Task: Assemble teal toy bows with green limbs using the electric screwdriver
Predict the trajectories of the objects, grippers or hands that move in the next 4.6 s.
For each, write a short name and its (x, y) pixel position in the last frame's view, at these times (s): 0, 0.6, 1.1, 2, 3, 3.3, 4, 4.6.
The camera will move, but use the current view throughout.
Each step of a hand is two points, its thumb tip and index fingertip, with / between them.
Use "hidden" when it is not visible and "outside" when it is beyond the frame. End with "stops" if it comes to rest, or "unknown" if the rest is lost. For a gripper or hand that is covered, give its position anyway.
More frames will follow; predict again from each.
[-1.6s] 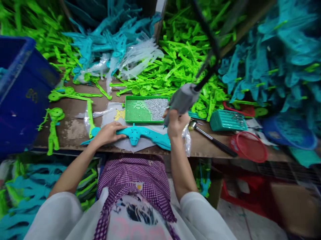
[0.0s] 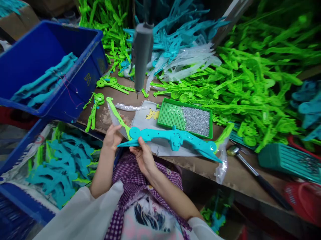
teal toy bow with green limbs: (175, 138) (164, 133) (170, 136) (180, 128) (177, 132) (163, 135) (163, 136) (165, 137)
left hand: (123, 126)/(123, 117) (114, 112)/(115, 110) unknown
right hand: (139, 136)/(136, 139) (220, 145)/(226, 143) (295, 149)/(270, 158) (313, 147)/(289, 155) (303, 153)/(281, 152) outside (308, 141)/(301, 142) (270, 150)/(266, 148)

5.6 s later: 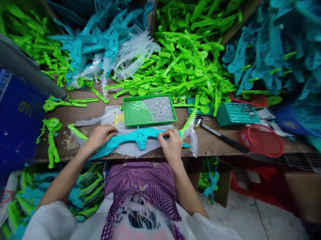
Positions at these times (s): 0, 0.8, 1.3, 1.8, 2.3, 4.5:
left hand: (117, 132)/(117, 132) (113, 125)/(117, 126) (114, 123)/(116, 123) (115, 123)/(116, 123) (115, 121)/(115, 120) (113, 103)/(114, 105)
right hand: (162, 133)/(162, 137) (161, 133)/(162, 137) (160, 133)/(160, 136) (177, 133)/(176, 135) (181, 114)/(178, 118) (120, 98)/(120, 99)

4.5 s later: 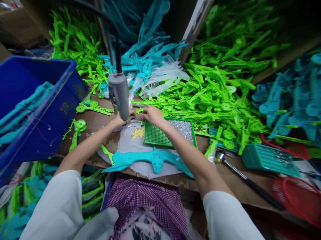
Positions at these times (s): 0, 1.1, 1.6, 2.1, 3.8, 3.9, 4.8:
translucent plastic limb insert: (216, 177) (216, 177) (216, 177) (216, 177) (216, 177) (216, 177) (216, 164)
left hand: (135, 116)/(135, 118) (114, 122)/(115, 123) (122, 130)/(123, 129) (149, 155)/(150, 146) (145, 162)/(148, 156) (145, 161)/(148, 155) (146, 165)/(152, 153)

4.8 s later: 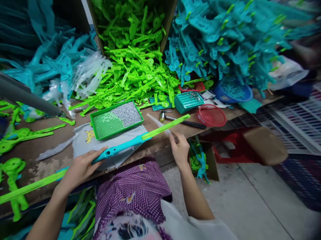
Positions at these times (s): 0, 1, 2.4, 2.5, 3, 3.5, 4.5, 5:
teal toy bow with green limbs: (110, 152) (116, 153) (132, 145) (132, 143) (141, 135) (139, 138) (136, 139) (133, 140)
small hammer with black handle: (183, 122) (180, 118) (185, 140) (194, 136) (190, 137) (125, 161) (102, 172) (146, 158)
translucent plastic limb insert: (160, 125) (166, 94) stops
left hand: (102, 161)/(106, 147) (108, 162)/(114, 150) (129, 155)/(133, 143) (129, 155)/(133, 143) (136, 151)/(138, 136) (82, 185)/(78, 177) (86, 186)/(79, 176) (58, 191)/(55, 186)
right hand: (171, 136)/(171, 133) (180, 120)/(180, 119) (186, 140)/(183, 141) (191, 140)/(188, 142) (187, 144)/(181, 144) (125, 165)/(119, 155) (104, 178)/(96, 170) (145, 163)/(144, 156)

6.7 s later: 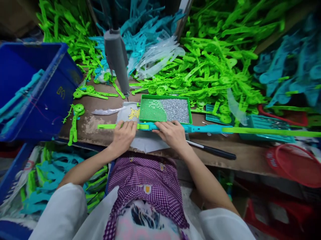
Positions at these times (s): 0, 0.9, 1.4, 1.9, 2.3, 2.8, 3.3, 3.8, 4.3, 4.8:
teal toy bow with green limbs: (188, 129) (186, 130) (183, 127) (172, 127) (165, 132) (173, 124) (173, 125) (171, 127) (172, 133) (167, 136)
small hammer with black handle: (206, 148) (206, 145) (204, 149) (204, 152) (208, 163) (188, 145) (188, 145) (188, 145) (196, 150) (188, 173)
left hand: (136, 129)/(139, 121) (138, 131)/(137, 125) (136, 129)/(132, 120) (128, 129)/(126, 122) (125, 132)/(123, 126) (121, 126)/(122, 120) unknown
right hand: (154, 129)/(155, 125) (202, 147)/(202, 140) (203, 149)/(202, 145) (204, 153)/(203, 148) (213, 166)/(212, 160) (192, 132)/(190, 122) (191, 129)/(187, 123) (189, 132)/(185, 124) (186, 150)/(190, 144) (180, 175)/(181, 172)

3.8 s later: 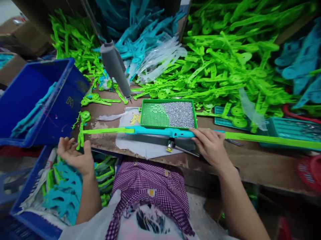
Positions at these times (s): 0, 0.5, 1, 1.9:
teal toy bow with green limbs: (173, 133) (173, 140) (167, 143) (161, 146)
small hammer with black handle: (193, 153) (202, 158) (192, 183) (160, 166)
left hand: (85, 139)/(64, 134) (111, 148)/(111, 145) (116, 156)/(116, 154) (112, 152)/(113, 148)
right hand: (192, 139)/(188, 130) (189, 158)/(194, 151) (181, 186)/(183, 182) (153, 170)/(153, 162)

